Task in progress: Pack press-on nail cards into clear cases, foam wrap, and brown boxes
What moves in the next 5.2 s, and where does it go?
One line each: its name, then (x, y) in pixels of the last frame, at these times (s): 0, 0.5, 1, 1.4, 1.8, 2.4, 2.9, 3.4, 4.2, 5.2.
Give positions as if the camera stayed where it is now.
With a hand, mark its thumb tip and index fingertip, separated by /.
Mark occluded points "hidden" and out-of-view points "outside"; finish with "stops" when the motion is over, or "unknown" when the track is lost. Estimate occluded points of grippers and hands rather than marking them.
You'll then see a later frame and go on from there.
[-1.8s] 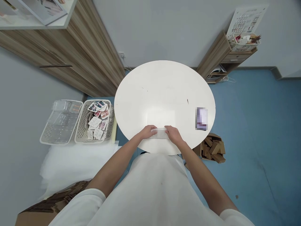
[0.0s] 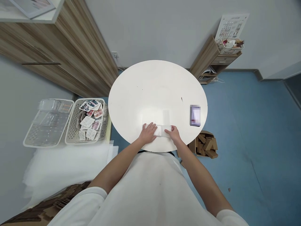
white foam-wrapped nail case: (159, 129) (154, 127) (152, 128) (154, 127) (155, 125) (155, 124) (156, 133) (156, 128) (156, 126) (121, 116)
left hand: (155, 136)/(158, 128) (155, 141)/(158, 133) (147, 133)/(137, 131) (149, 132)/(148, 134) (157, 137)/(157, 134) (156, 137)/(157, 130) (154, 146)/(155, 133) (152, 130)/(150, 127) (152, 134)/(148, 128) (118, 126)/(117, 119)
right hand: (166, 130)/(168, 126) (161, 129)/(159, 127) (157, 133)/(158, 127) (156, 134)/(157, 129) (159, 133)/(156, 130) (161, 136)/(159, 130) (158, 144)/(157, 135) (159, 128)/(159, 127) (159, 144)/(160, 131) (124, 129)/(124, 117)

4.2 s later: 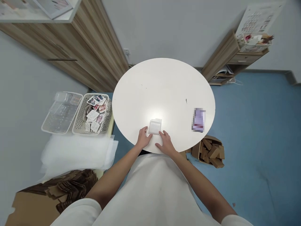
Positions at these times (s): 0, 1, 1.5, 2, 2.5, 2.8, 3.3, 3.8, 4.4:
white foam-wrapped nail case: (155, 127) (122, 113) stops
brown cardboard mailer box: hidden (34, 220) (34, 220) (34, 220) (34, 220) (34, 220) (42, 216) (34, 223) (43, 215)
left hand: (150, 134)/(147, 127) (119, 122)/(118, 115) (119, 120)/(116, 114) (121, 130)/(119, 125) (94, 174)/(90, 166) outside outside/(64, 225) outside outside
right hand: (156, 145)/(159, 132) (123, 126)/(125, 114) (121, 123)/(125, 112) (130, 128)/(134, 119) (106, 159)/(105, 152) (50, 208)/(51, 195) outside/(42, 222) outside/(34, 224) (49, 224)/(31, 213)

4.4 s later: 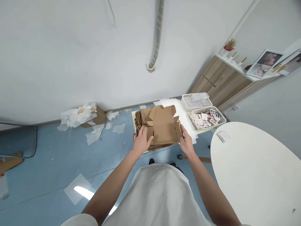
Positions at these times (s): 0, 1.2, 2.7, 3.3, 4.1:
brown cardboard mailer box: (163, 126) (204, 135) (246, 181) (239, 179) (241, 179)
left hand: (152, 137)/(147, 128) (191, 136)/(183, 125) (231, 177)/(234, 173) (230, 176)/(239, 176) (234, 177)/(249, 175)
right hand: (181, 137)/(182, 125) (231, 154)/(232, 146) (264, 212)/(274, 220) (272, 196)/(266, 192) (270, 197)/(271, 196)

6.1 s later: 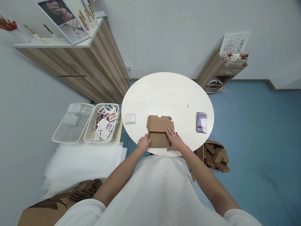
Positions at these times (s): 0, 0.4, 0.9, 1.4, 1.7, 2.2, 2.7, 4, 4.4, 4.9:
brown cardboard mailer box: (159, 132) (160, 130) (163, 126) (163, 127) (167, 128) (168, 127) (174, 120) (177, 117) stops
left hand: (148, 139)/(149, 139) (155, 141)/(147, 130) (161, 144)/(155, 125) (162, 144)/(155, 126) (163, 144)/(159, 127) (158, 144)/(156, 134) (166, 136)/(163, 126) (133, 128)/(127, 125) (126, 122)/(124, 117) (130, 126)/(129, 122)
right hand: (168, 150)/(166, 130) (170, 147)/(166, 128) (171, 139)/(175, 122) (173, 132)/(175, 127) (177, 137)/(177, 134) (177, 139)/(182, 134) (181, 133)/(184, 127) (148, 131)/(150, 122) (131, 122)/(137, 117) (137, 123)/(139, 120)

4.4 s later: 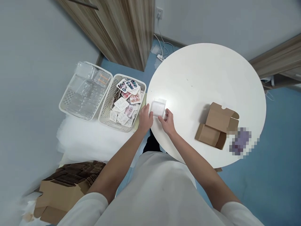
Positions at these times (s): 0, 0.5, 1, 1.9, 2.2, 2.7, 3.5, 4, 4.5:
white foam-wrapped nail case: (158, 108) (162, 116) (214, 134) (215, 138) (215, 139) (219, 145) (219, 145) (219, 145) hidden
brown cardboard mailer box: (216, 127) (216, 127) (216, 127) (216, 127) (216, 127) (210, 127) (211, 129) (210, 134) (206, 138)
left hand: (153, 113)/(150, 104) (156, 119)/(155, 111) (203, 137)/(203, 128) (205, 147)/(210, 140) (204, 147)/(207, 138) (204, 133)/(198, 123) (206, 127)/(203, 124) (201, 128)/(202, 125) (202, 140)/(194, 130)
right hand: (160, 117)/(167, 109) (167, 120)/(169, 115) (215, 142)/(217, 135) (212, 146)/(212, 136) (211, 146)/(211, 136) (230, 137)/(234, 128) (246, 135)/(229, 126) (249, 141)/(229, 131) (235, 149)/(223, 140)

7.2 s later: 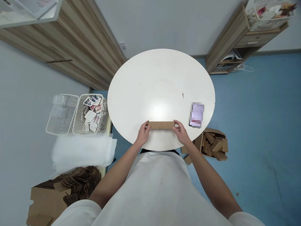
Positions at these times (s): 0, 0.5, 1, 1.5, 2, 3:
brown cardboard mailer box: (161, 126) (156, 134) (156, 136) (179, 144) (232, 171) (219, 156)
left hand: (149, 127)/(149, 121) (147, 141)/(145, 133) (149, 140)/(146, 130) (172, 148)/(169, 134) (226, 170)/(226, 158) (196, 155)/(194, 146)
right hand: (174, 128)/(174, 121) (163, 148)/(168, 135) (163, 145)/(169, 136) (187, 155)/(192, 146) (234, 183)/(240, 181) (217, 162)/(223, 156)

